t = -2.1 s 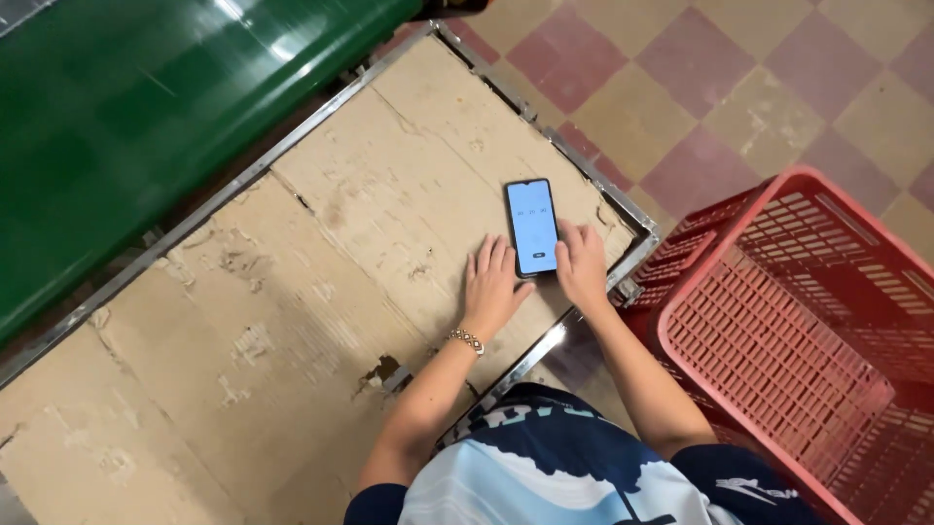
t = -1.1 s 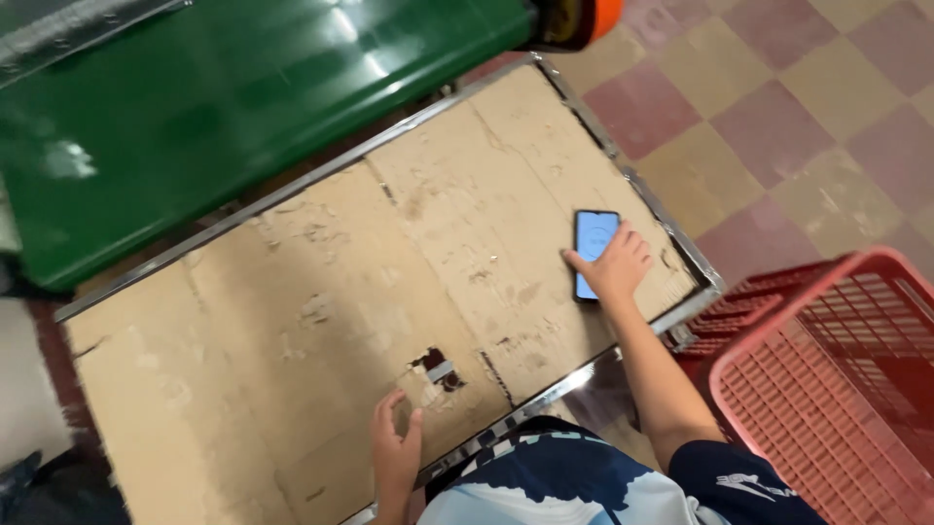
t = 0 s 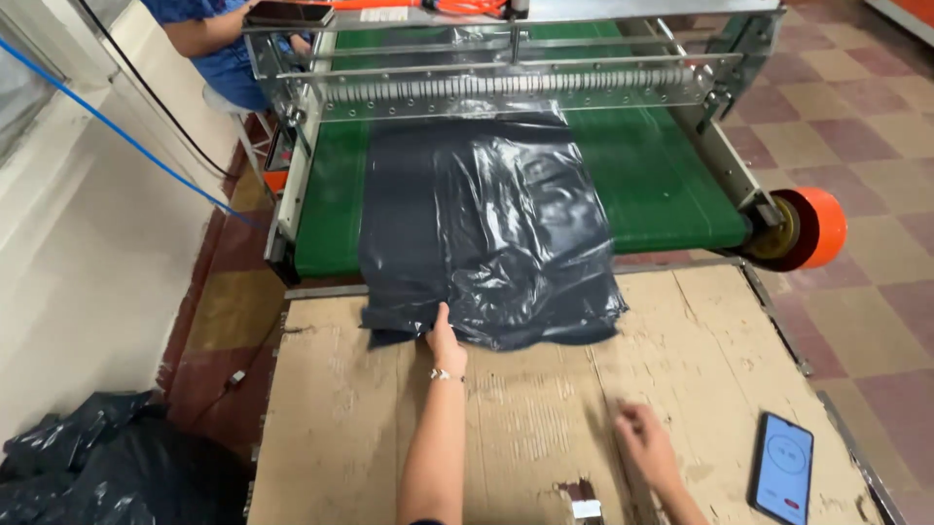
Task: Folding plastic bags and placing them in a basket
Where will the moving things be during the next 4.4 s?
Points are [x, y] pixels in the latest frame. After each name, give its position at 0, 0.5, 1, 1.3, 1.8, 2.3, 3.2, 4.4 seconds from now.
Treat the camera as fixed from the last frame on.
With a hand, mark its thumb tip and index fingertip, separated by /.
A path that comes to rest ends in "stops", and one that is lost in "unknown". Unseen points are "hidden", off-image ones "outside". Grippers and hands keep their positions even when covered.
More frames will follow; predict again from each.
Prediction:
black plastic bag: [486, 226] [487, 329] [503, 441] [496, 338] [499, 324] [512, 394] [505, 405] [519, 404]
left hand: [444, 302]/[443, 311] [482, 519]/[458, 479] unknown
right hand: [619, 419]/[617, 406] [663, 387]/[644, 382] [822, 503]/[819, 498] [691, 290]/[674, 282] [644, 395]/[663, 407] [680, 504]/[705, 504] [579, 410]/[581, 368] [618, 296]/[621, 289]

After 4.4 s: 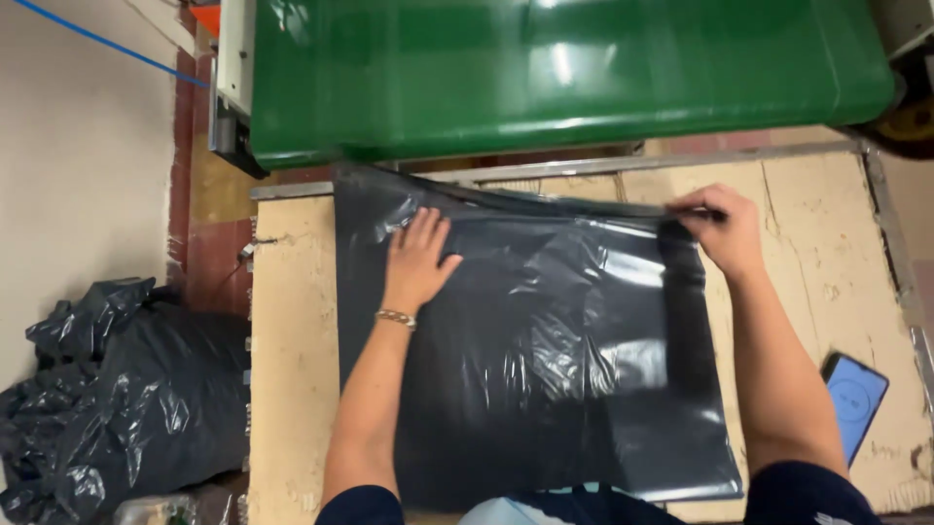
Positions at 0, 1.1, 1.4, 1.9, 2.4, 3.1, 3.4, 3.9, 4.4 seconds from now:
black plastic bag: [533, 343] [523, 369] [532, 370] [517, 394] [515, 398] [515, 408] [516, 406] [524, 396] [523, 397]
left hand: [461, 258]/[449, 219] [438, 282]/[423, 241] [367, 254]/[360, 250] [346, 414]/[349, 405] [373, 465]/[374, 453] [458, 487]/[444, 452] [493, 496]/[469, 434] [519, 383]/[496, 334] [433, 480]/[422, 434]
right hand: [677, 213]/[684, 205] [610, 274]/[619, 229] [655, 231]/[661, 221] [727, 372]/[723, 361] [706, 427]/[709, 420] [578, 484]/[580, 436] [545, 465]/[565, 413] [542, 363]/[555, 320] [536, 438]/[545, 389]

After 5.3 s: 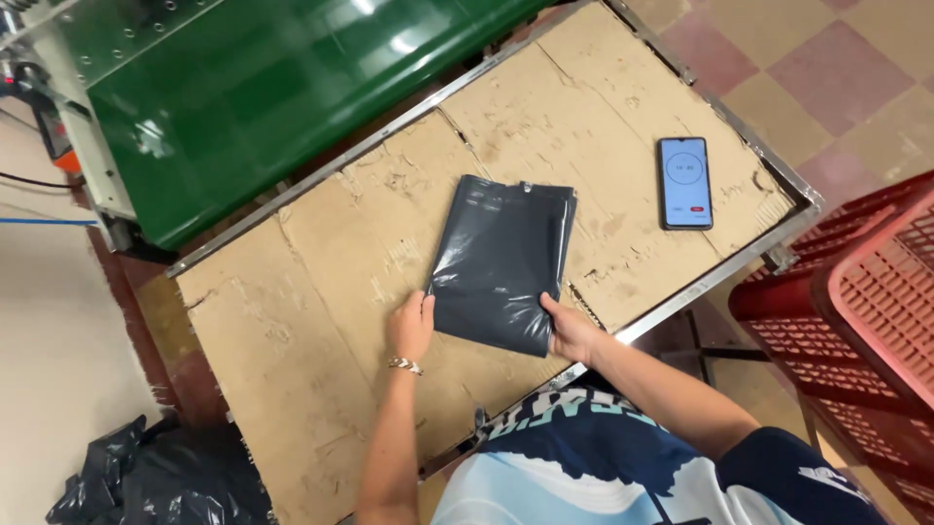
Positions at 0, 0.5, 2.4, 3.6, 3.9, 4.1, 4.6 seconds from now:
black plastic bag: [504, 264] [497, 267] outside [877, 324] [908, 310] stops
left hand: [431, 299]/[427, 307] [469, 260]/[442, 241] [489, 308]/[482, 307] [644, 359]/[644, 357] [607, 359]/[607, 361] [555, 360]/[560, 360] [420, 394]/[423, 392]
right hand: [538, 295]/[524, 309] [543, 226]/[556, 192] outside outside outside [792, 205]/[799, 177] [668, 249]/[682, 225]

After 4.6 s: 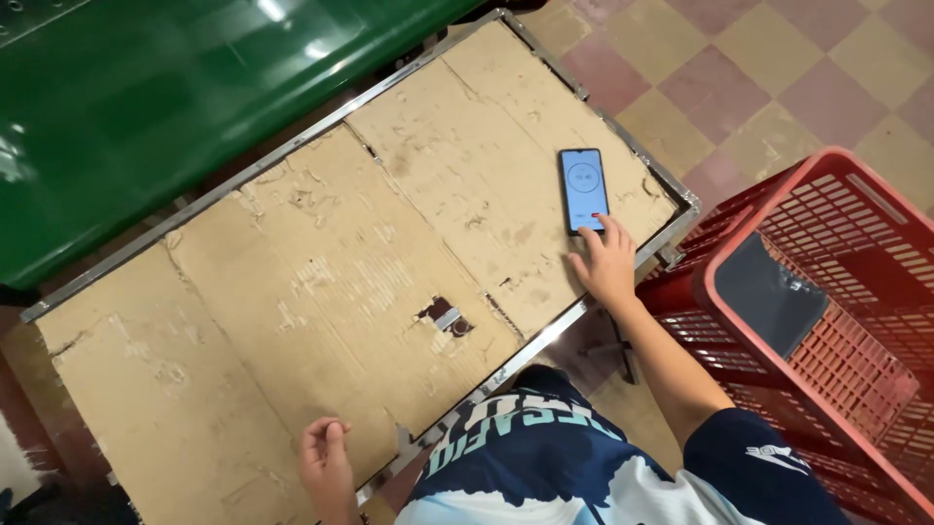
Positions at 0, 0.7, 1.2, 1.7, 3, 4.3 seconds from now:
black plastic bag: hidden hidden hidden hidden outside [163, 124]
left hand: [332, 425]/[335, 422] [320, 358]/[318, 355] [324, 358]/[324, 361] [324, 350]/[328, 360] [325, 347]/[331, 357] [225, 255]/[233, 260]
right hand: [570, 254]/[581, 230] [566, 230]/[614, 204] [573, 224]/[606, 205] [567, 206]/[617, 180] [414, 266]/[418, 231] [451, 183]/[465, 140]

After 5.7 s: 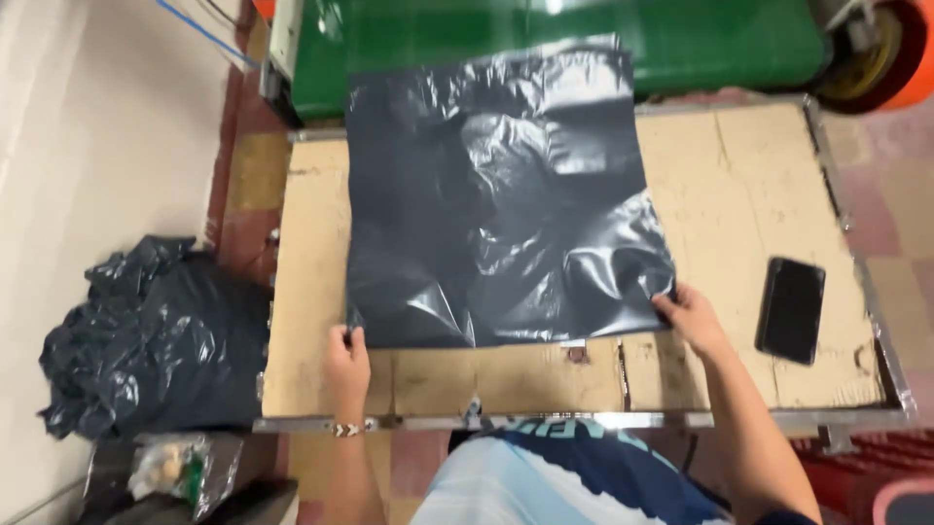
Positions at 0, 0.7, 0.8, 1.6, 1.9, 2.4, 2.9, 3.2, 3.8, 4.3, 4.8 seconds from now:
black plastic bag: [499, 197] [513, 247] [517, 246] [497, 231] [500, 226] [511, 219] [508, 270] [504, 259] [516, 275] [512, 244] [513, 277]
left hand: [357, 330]/[351, 331] [514, 367]/[498, 323] [464, 349]/[440, 306] [471, 219]/[459, 182] [476, 202]/[461, 168] [472, 207]/[463, 169] [354, 227]/[349, 229] [478, 241]/[462, 197] [413, 206]/[415, 176] [369, 170]/[365, 166] [386, 337]/[390, 329]
right hand: [650, 295]/[652, 294] [536, 371]/[533, 326] [576, 339]/[588, 293] [527, 206]/[531, 170] [599, 132]/[648, 119] [620, 119]/[636, 102] [661, 215]/[642, 206] [559, 199]/[552, 179] [594, 193]/[595, 164] [651, 146]/[655, 138] [658, 311]/[647, 298]

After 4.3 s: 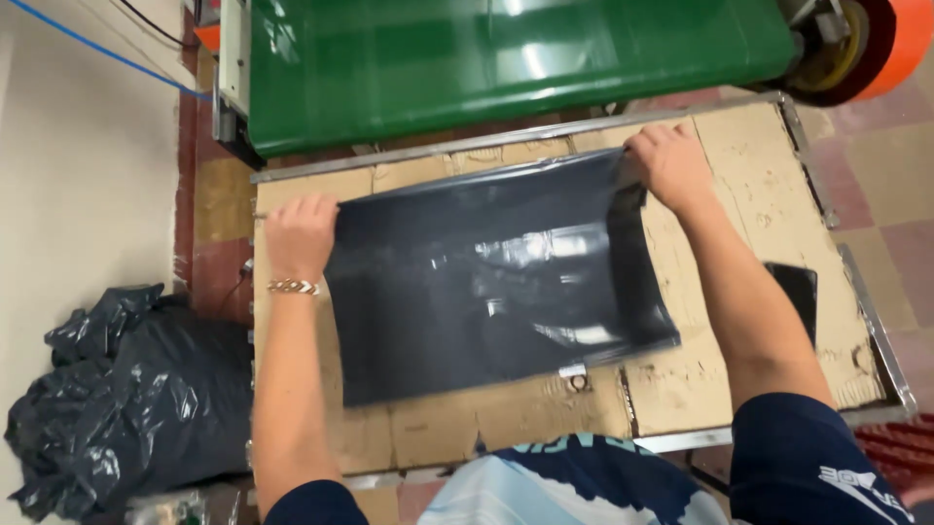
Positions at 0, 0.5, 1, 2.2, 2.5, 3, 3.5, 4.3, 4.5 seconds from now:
black plastic bag: [496, 274] [496, 305] [500, 314] [500, 306] [506, 331] [569, 305] [578, 313] [571, 313] [568, 324]
left hand: [337, 208]/[332, 205] [374, 382]/[378, 372] [504, 365]/[498, 331] [429, 396]/[418, 353] [472, 429]/[456, 430] [474, 304]/[472, 330] [496, 318]/[489, 325] [556, 351]/[549, 311] [557, 354]/[548, 311]
right hand: [627, 155]/[630, 146] [651, 322]/[639, 311] [510, 370]/[499, 328] [580, 272]/[616, 238] [475, 423]/[459, 374] [586, 357]/[563, 354] [590, 379]/[594, 395] [540, 396]/[556, 340] [562, 351]/[585, 301]

